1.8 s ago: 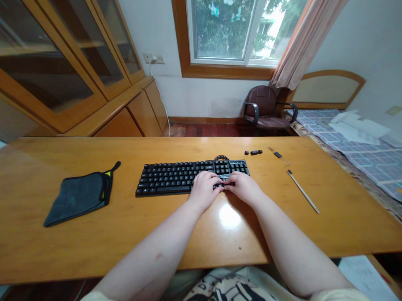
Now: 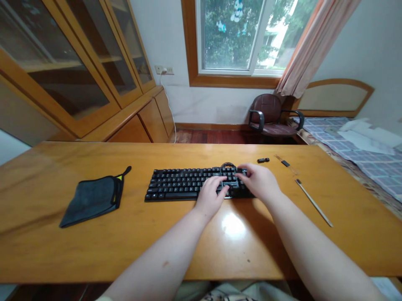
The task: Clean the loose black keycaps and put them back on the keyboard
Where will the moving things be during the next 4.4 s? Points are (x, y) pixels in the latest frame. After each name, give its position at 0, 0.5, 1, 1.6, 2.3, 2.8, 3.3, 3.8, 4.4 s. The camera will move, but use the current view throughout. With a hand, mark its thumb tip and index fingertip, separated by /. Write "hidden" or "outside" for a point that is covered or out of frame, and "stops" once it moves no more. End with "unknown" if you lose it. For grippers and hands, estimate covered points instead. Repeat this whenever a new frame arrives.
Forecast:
small black keycap: (239, 171) (229, 185) stops
purple cloth: hidden hidden (240, 195) (234, 187) (232, 195) (231, 198) (231, 190) (229, 190) (227, 195)
right hand: (238, 174)/(239, 169) (228, 190)/(228, 185) (231, 190)/(229, 183) (236, 190)/(238, 177) (229, 189)/(229, 185) (230, 188)/(228, 186) (232, 185)/(231, 179) (232, 184)/(229, 178) (230, 188)/(229, 184)

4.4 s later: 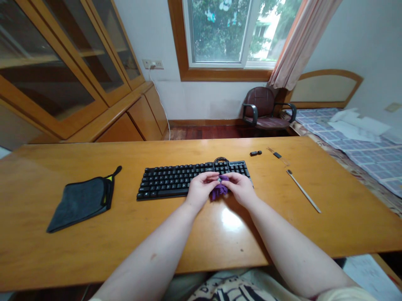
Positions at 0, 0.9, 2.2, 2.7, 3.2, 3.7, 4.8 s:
purple cloth: (220, 189) (222, 185) (221, 189) (222, 188) (231, 191) (228, 186) hidden
left hand: (220, 182)/(218, 174) (221, 183)/(218, 174) (217, 184)/(220, 175) (217, 183)/(219, 174) (217, 180)/(216, 169) (214, 184)/(212, 164) (219, 185)/(222, 180)
right hand: (222, 182)/(221, 178) (223, 180)/(220, 177) (221, 180)/(220, 180) (225, 177)/(221, 176) (227, 180)/(225, 180) (219, 186)/(216, 182) (233, 188)/(232, 186)

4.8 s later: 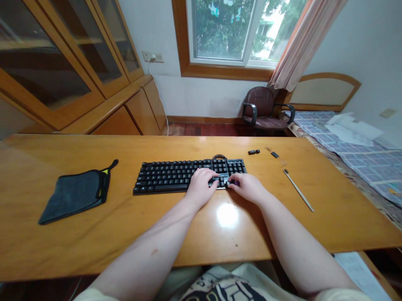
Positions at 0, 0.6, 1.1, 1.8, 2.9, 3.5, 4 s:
long black keycap: (252, 152) (252, 152) (252, 152) (252, 152) (218, 174) (212, 173) (221, 174)
right hand: (230, 185)/(229, 183) (230, 185)/(229, 182) (229, 185)/(227, 182) (255, 157)/(263, 148) (221, 179)/(217, 173) (236, 173)/(236, 166) (230, 168)/(227, 164)

